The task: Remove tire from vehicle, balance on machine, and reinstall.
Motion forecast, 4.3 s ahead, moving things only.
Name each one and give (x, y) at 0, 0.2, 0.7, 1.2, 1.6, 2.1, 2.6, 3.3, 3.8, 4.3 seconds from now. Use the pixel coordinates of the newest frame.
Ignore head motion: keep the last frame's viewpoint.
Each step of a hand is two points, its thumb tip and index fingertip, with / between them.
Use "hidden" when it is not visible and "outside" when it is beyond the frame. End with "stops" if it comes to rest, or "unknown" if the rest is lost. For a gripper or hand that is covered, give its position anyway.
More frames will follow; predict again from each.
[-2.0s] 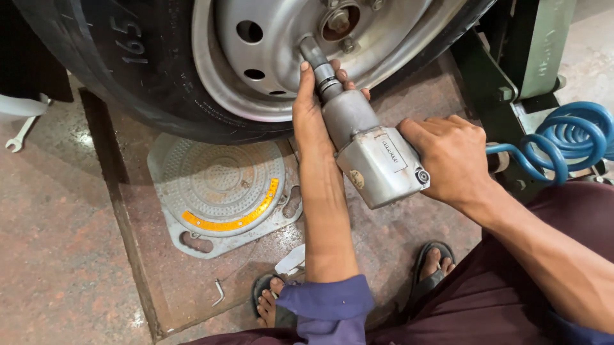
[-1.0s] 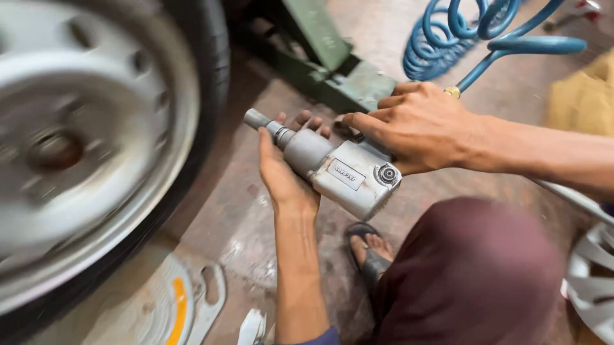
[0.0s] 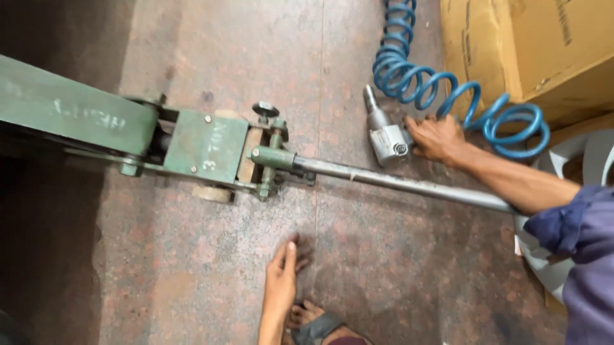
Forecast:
silver pneumatic impact wrench: (387, 137) (390, 143) (354, 152) stops
green floor jack: (200, 146) (200, 146) (200, 146) (220, 144) (218, 147) (217, 149) (225, 145) (226, 149) (233, 142) (243, 144)
blue coiled air hose: (422, 84) (413, 98) (381, 51) stops
left hand: (290, 244)/(296, 234) (283, 232)/(289, 223) (341, 191)/(314, 161) (353, 184)/(327, 155) (357, 186)/(326, 158) (353, 183)/(326, 161) (351, 182)/(327, 163) (357, 180)/(332, 163) (362, 174)/(337, 158) (378, 176)/(354, 156)
right hand: (414, 151)/(410, 122) (418, 158)/(412, 129) (290, 101)/(297, 111) (254, 104)/(263, 119) (254, 106)/(262, 122) (254, 107)/(263, 123) (261, 104)/(264, 118) (266, 108)/(269, 121) (265, 102)/(272, 119) (289, 104)/(279, 108)

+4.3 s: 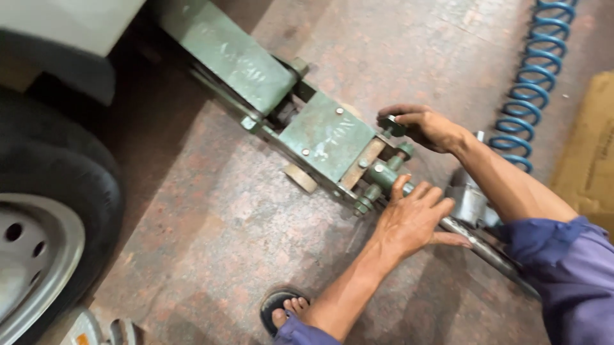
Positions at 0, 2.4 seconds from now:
green floor jack: (324, 134) (307, 165)
left hand: (467, 247)/(445, 209) (519, 341)/(508, 313)
right hand: (396, 118)/(381, 116) outside/(548, 334)

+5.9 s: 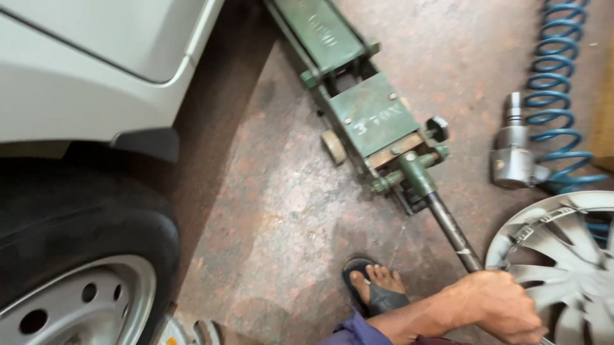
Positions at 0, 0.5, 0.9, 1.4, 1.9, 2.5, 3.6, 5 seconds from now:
green floor jack: (369, 113) (394, 123) (407, 188) (384, 183) (371, 169) (388, 285) outside outside
left hand: (539, 341)/(509, 325) (535, 333)/(525, 323) (503, 311)/(506, 300) (515, 331)/(487, 327) outside outside outside unknown

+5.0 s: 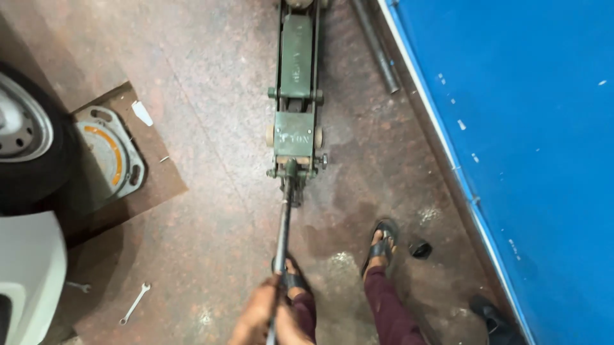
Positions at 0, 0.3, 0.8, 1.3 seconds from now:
green floor jack: (294, 132) (350, 121) (374, 106) (374, 106)
left hand: (277, 268)/(286, 280) (412, 253)/(424, 266) (408, 224)/(398, 233) (174, 188)/(184, 191)
right hand: (324, 317)/(327, 320) (423, 289)/(423, 294) unknown

